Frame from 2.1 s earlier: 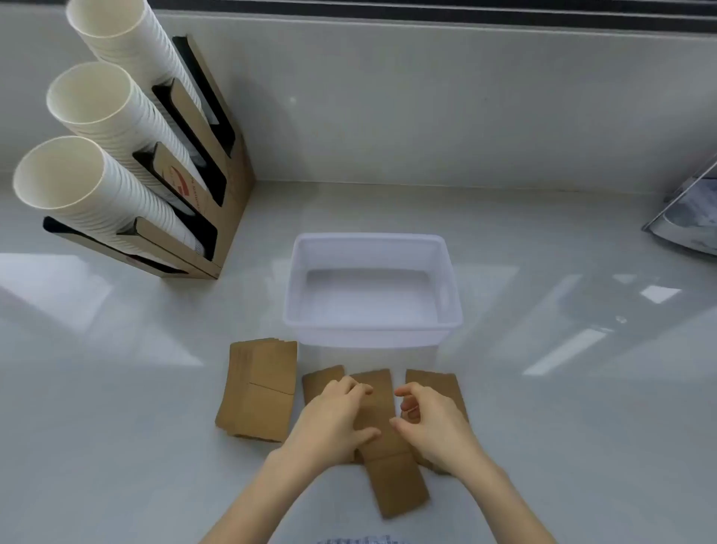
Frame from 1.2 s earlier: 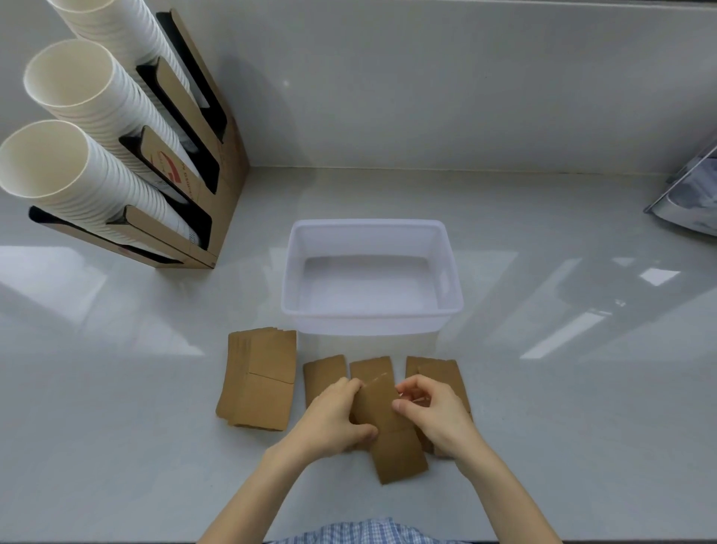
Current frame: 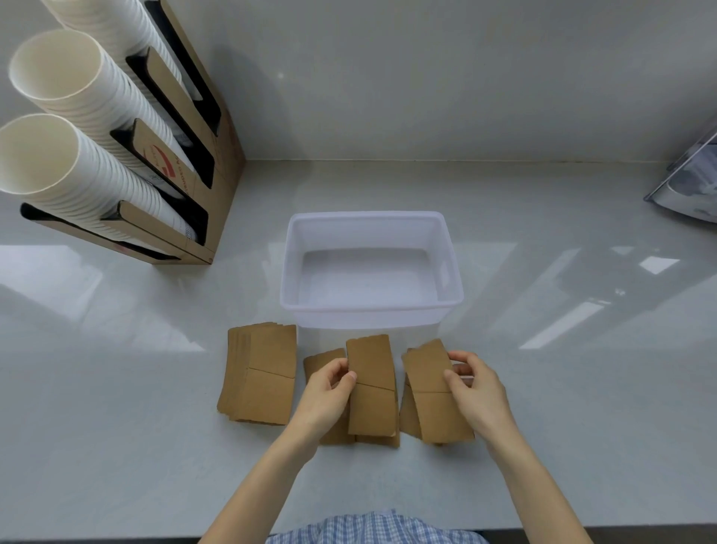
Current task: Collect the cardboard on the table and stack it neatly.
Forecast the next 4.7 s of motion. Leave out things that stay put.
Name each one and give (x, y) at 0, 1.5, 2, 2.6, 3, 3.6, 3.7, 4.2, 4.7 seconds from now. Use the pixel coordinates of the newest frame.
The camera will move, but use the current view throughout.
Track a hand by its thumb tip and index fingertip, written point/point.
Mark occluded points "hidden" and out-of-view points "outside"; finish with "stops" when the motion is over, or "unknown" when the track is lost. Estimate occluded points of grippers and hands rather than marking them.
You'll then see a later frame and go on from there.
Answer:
brown cardboard sleeve: (372, 385) (381, 404) hidden hidden hidden hidden hidden hidden hidden
brown cardboard sleeve: (437, 391) (357, 387) (355, 388) hidden hidden hidden hidden hidden hidden
brown cardboard sleeve: (410, 409) (423, 381) (395, 379) (364, 388) (346, 379) (341, 383) (343, 384) (336, 373) hidden
brown cardboard sleeve: (381, 441) (381, 441) (381, 441) (381, 441) (381, 441) (393, 381) (406, 375) (366, 378) (325, 372)
left hand: (355, 365)/(369, 358) (350, 374)/(355, 360) (353, 374)/(359, 359) (355, 363)/(364, 361) (336, 356)/(342, 349) (332, 361)/(339, 355) (333, 363)/(342, 356) (341, 356)/(355, 349) (324, 343)/(332, 338)
right hand: (446, 364)/(442, 350) (425, 372)/(446, 348) (402, 363)/(405, 352) (371, 369)/(384, 364) (367, 385)/(400, 365) (408, 366)/(416, 354) (421, 359)/(420, 347) (378, 361)/(381, 353) (364, 353)/(364, 348)

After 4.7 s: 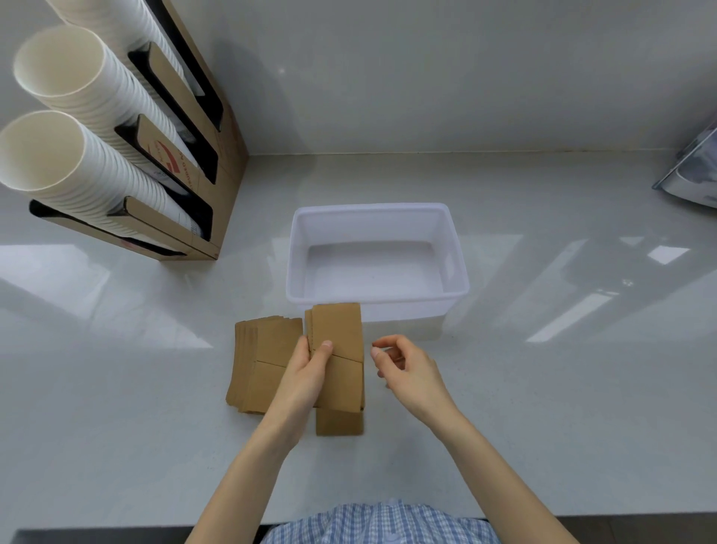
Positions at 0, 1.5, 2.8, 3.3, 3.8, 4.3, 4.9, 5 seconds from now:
stack of brown cardboard sleeves: (262, 363) (262, 363) (262, 363) (262, 363) (243, 353) (248, 364) (264, 374) (266, 378)
brown cardboard sleeve: (338, 357) (320, 367) hidden hidden hidden hidden hidden hidden
brown cardboard sleeve: (339, 419) (372, 359) (299, 367) (274, 364) (272, 365) hidden hidden hidden
left hand: (332, 335)/(340, 330) (329, 340)/(344, 336) (292, 350)/(284, 329) (263, 348)/(247, 321) (260, 350)/(234, 329) (256, 352)/(241, 343) (275, 363)/(250, 343) (279, 368)/(250, 344)
right hand: (372, 345)/(371, 341) (377, 343)/(374, 334) (315, 353)/(319, 340) (284, 354)/(295, 351) (280, 354)/(310, 327) (270, 351)/(276, 340) (281, 355)/(286, 348) (281, 361)/(287, 351)

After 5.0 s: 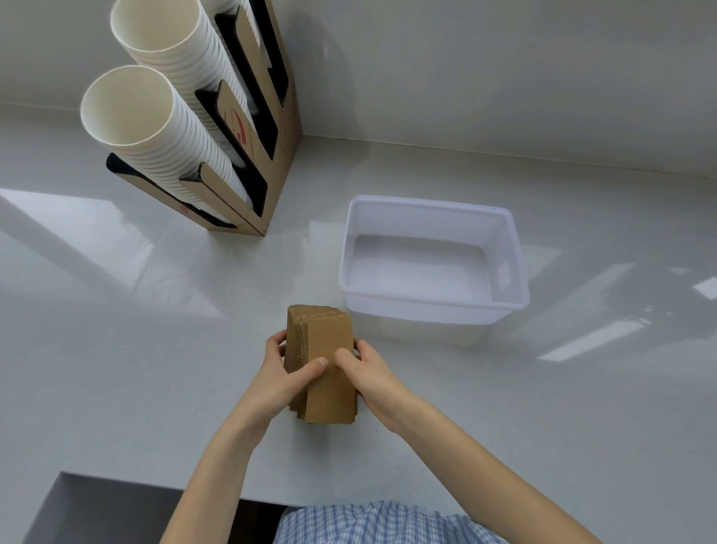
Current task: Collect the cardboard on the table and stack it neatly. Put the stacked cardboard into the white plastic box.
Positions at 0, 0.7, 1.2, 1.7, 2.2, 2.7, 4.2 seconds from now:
stack of brown cardboard sleeves: (322, 365) (352, 364) (411, 385) (391, 385) (395, 377) (423, 367) (428, 366)
left hand: (326, 355)/(296, 326) (353, 395)/(330, 321) (390, 411)/(398, 341) (370, 421)/(344, 327) (381, 408)/(343, 322) (420, 391)/(383, 320) (398, 397)/(389, 337)
right hand: (329, 348)/(332, 338) (356, 385)/(379, 304) (393, 410)/(414, 324) (398, 406)/(405, 341) (398, 405)/(415, 341) (411, 395)/(443, 330) (422, 396)/(438, 338)

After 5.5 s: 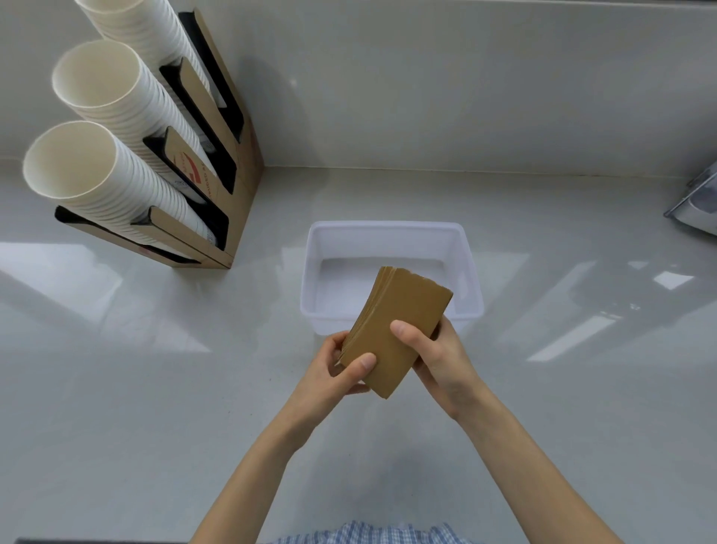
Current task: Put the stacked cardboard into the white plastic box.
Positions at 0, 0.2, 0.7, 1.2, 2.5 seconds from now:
stack of brown cardboard sleeves: (395, 330) (403, 303) (393, 258) (361, 280) (332, 279)
left hand: (372, 356)/(367, 328) (350, 321)/(354, 308) (295, 266)/(293, 256) (304, 265)/(303, 256) (305, 265)/(303, 256)
right hand: (390, 324)/(389, 298) (398, 294)/(392, 275) (386, 246)/(393, 237) (353, 267)/(363, 261) (328, 263)/(337, 266)

